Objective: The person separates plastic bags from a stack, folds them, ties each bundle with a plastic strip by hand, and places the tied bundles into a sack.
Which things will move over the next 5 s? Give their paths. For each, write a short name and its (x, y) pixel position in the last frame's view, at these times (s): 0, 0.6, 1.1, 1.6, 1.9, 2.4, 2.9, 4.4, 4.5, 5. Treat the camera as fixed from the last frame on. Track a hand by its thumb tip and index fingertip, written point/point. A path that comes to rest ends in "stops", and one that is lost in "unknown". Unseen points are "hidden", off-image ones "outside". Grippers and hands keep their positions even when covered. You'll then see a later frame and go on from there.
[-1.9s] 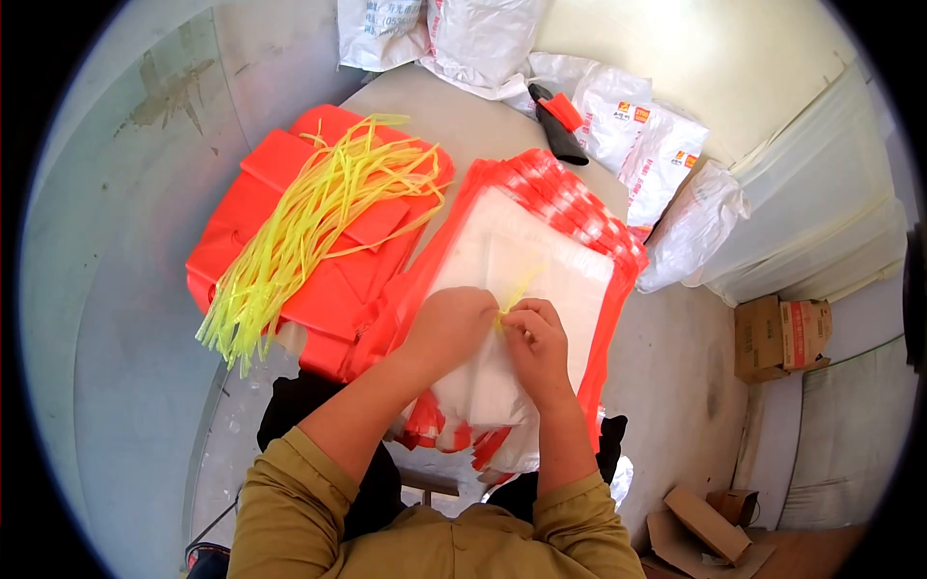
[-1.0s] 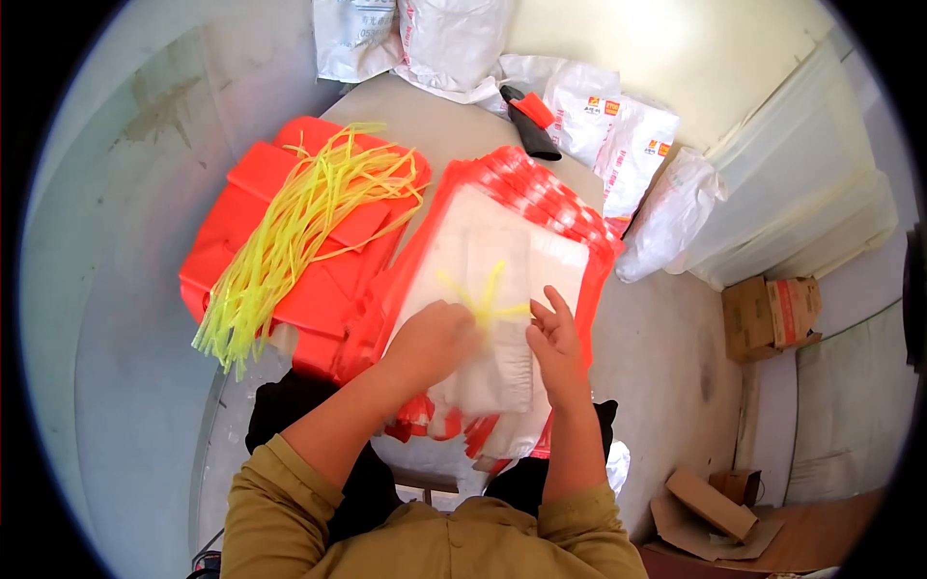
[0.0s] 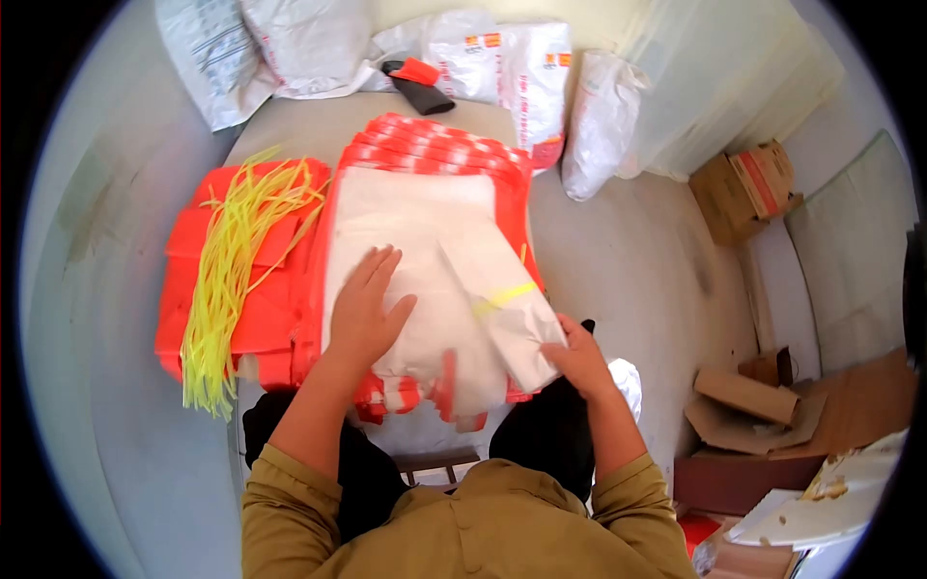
folded white plastic bag bundle tied with yellow strip: (503, 301) (620, 454) (577, 428) (573, 426) (578, 422) (587, 417) hidden hidden hidden hidden
batch of white plastic bags: hidden hidden hidden hidden hidden hidden (423, 275) (396, 281) (396, 282) (392, 291)
left hand: (408, 299)/(394, 254) (405, 308)/(407, 262) (409, 307)/(410, 263) (407, 307)/(412, 264) (408, 307)/(412, 264) (409, 310)/(407, 263) (369, 316)/(369, 277) (370, 374)/(375, 333) (370, 375)/(375, 329) (362, 386)/(367, 333)
right hand: (544, 348)/(542, 317) (628, 461)/(627, 445) (573, 452)/(576, 448) (566, 452)/(574, 449) (565, 452)/(577, 446) (592, 408)/(607, 401) (503, 332)/(501, 292) (432, 353)/(427, 323) (434, 361)/(428, 319) (436, 379)/(420, 354)

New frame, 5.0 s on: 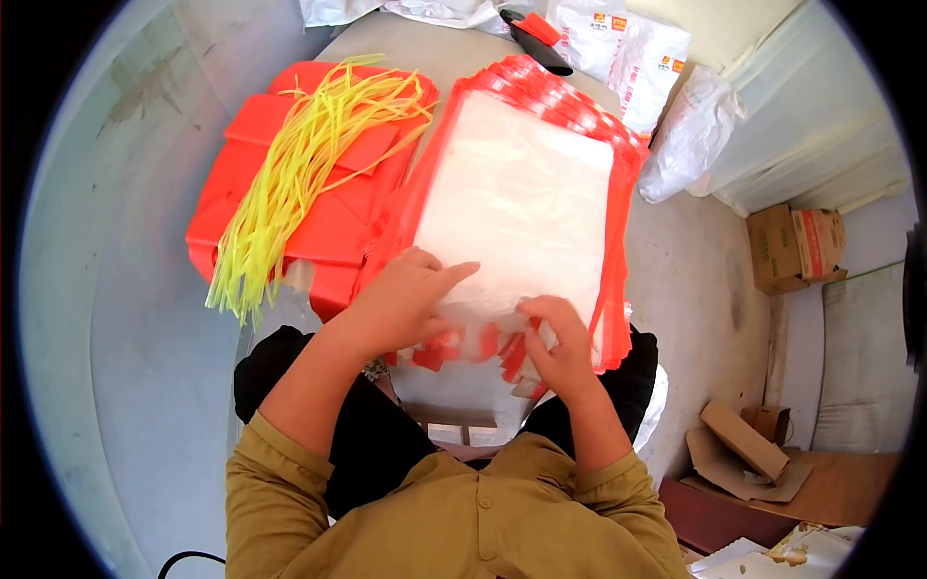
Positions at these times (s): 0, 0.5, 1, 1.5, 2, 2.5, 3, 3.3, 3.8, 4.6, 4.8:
left hand: (446, 324)/(472, 268) (430, 347)/(455, 303) (415, 280)/(459, 261) (456, 295)/(483, 289) (432, 325)/(441, 311) (509, 298)/(512, 289) (433, 207)/(435, 191) (421, 217)/(426, 205) (434, 315)/(423, 243) (501, 269)/(500, 241) (492, 276)/(504, 254)
right hand: (528, 336)/(524, 306) (540, 319)/(534, 291) (502, 353)/(482, 336) (532, 328)/(518, 305) (539, 306)/(535, 294) (537, 313)/(536, 291) (537, 286)/(539, 266) (537, 287)/(539, 264) (529, 301)/(532, 276) (532, 327)/(519, 313) (531, 327)/(521, 311)

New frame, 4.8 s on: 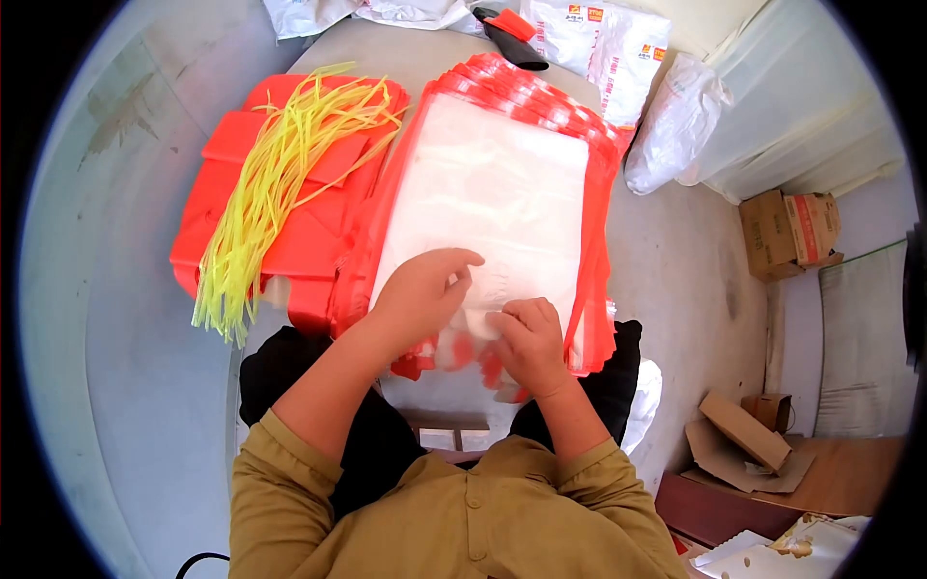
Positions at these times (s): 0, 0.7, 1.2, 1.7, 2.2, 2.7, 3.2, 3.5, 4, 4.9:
left hand: (460, 284)/(472, 261) (468, 305)/(479, 295) (471, 290)/(476, 278) (470, 284)/(471, 276) (462, 302)/(472, 297) (463, 316)/(473, 311) (463, 316)/(471, 308) (465, 314)/(471, 304) (470, 302)/(465, 302) (467, 294)/(478, 280)
right hand: (505, 333)/(493, 318) (503, 317)/(501, 296) (572, 301)/(585, 270) (585, 278)/(591, 254) (558, 363)/(584, 321) (538, 300)/(534, 268) (511, 291)/(508, 262) (498, 285)/(498, 257) (521, 330)/(517, 325) (511, 298)/(500, 278)

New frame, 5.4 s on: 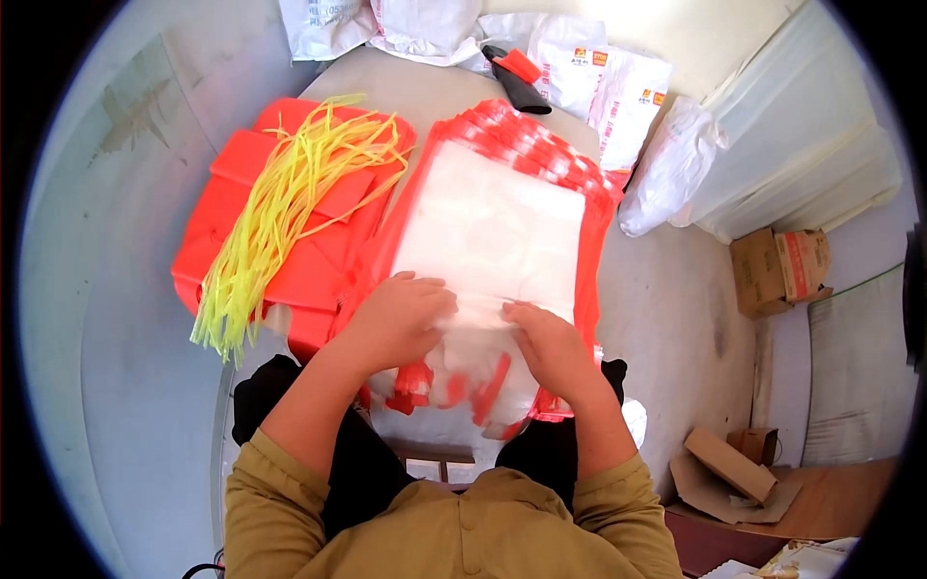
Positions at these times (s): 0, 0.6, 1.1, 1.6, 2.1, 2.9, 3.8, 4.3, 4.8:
batch of white plastic bags: (484, 275) (480, 271) (484, 264) (484, 265) (485, 290) (502, 274) (497, 268) (487, 270) (484, 276)
left hand: (436, 330)/(452, 306) (424, 274)/(414, 271) (424, 271)/(416, 253) (431, 270)/(419, 248) (435, 311)/(445, 294) (430, 270)/(432, 261) (422, 255)/(404, 237) (425, 254)/(404, 221) (440, 287)/(455, 266)
right hand: (519, 328)/(511, 312) (525, 262)/(527, 262) (531, 263)/(538, 248) (512, 310)/(495, 268) (531, 325)/(510, 298) (573, 285)/(567, 281) (569, 274)/(585, 261) (483, 297)/(475, 270) (507, 294)/(497, 272)

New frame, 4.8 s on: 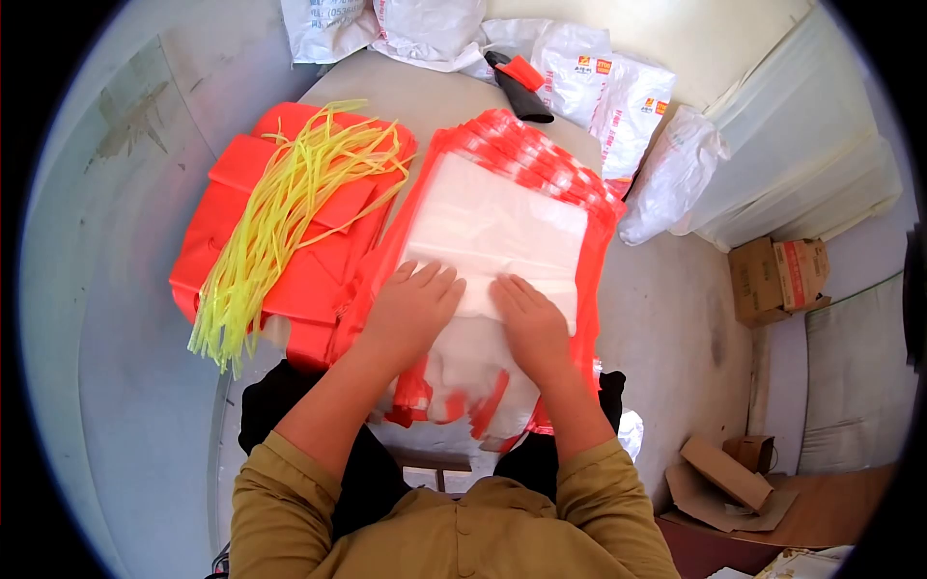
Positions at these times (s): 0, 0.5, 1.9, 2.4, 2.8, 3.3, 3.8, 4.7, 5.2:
batch of white plastic bags: (485, 292) (529, 271) (437, 302) (452, 285) (442, 274) (430, 282) (442, 267) (438, 278) (438, 278)
yellow plastic strip: (348, 226) (348, 226) (348, 226) (342, 229) (406, 250) (419, 227) (511, 275) (518, 276) (475, 244)
left hand: (441, 303)/(456, 282) (451, 314)/(456, 300) (427, 313)/(410, 280) (344, 260)/(330, 250) (389, 250)/(415, 257) (440, 288)/(433, 252) (445, 290)/(439, 243) (411, 245)/(411, 230) (452, 260)/(452, 251)
right hand: (508, 310)/(498, 288) (629, 266)/(658, 239) (474, 310)/(500, 260) (486, 307)/(513, 264) (486, 294)/(476, 269) (482, 299)/(472, 277) (518, 278)/(516, 266) (556, 272)/(550, 271) (479, 249)/(479, 242)

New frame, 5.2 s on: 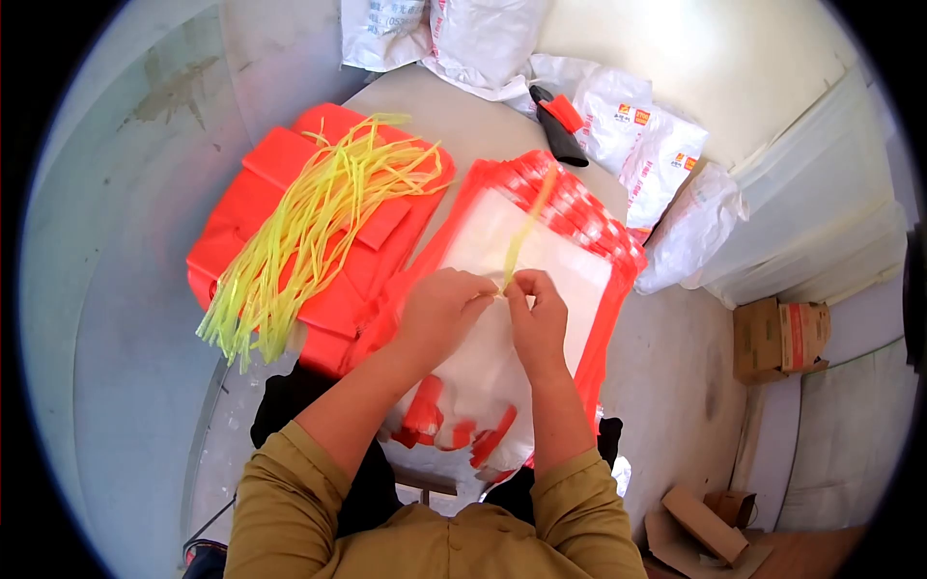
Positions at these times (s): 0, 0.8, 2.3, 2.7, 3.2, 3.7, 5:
yellow plastic strip: (505, 282) (502, 285) (485, 308) (474, 298) (483, 309) (501, 317) (482, 298)
left hand: (484, 297)/(486, 288) (488, 300)/(491, 290) (464, 303)/(449, 289) (463, 302)/(451, 290) (482, 319)/(478, 313) (473, 311)/(489, 288) (474, 308)/(468, 305)
right hand: (510, 288)/(510, 281) (512, 304)/(504, 287) (512, 321)/(516, 316) (480, 304)/(486, 307) (479, 314)/(482, 302) (484, 312)/(483, 302) (492, 309)/(488, 294)

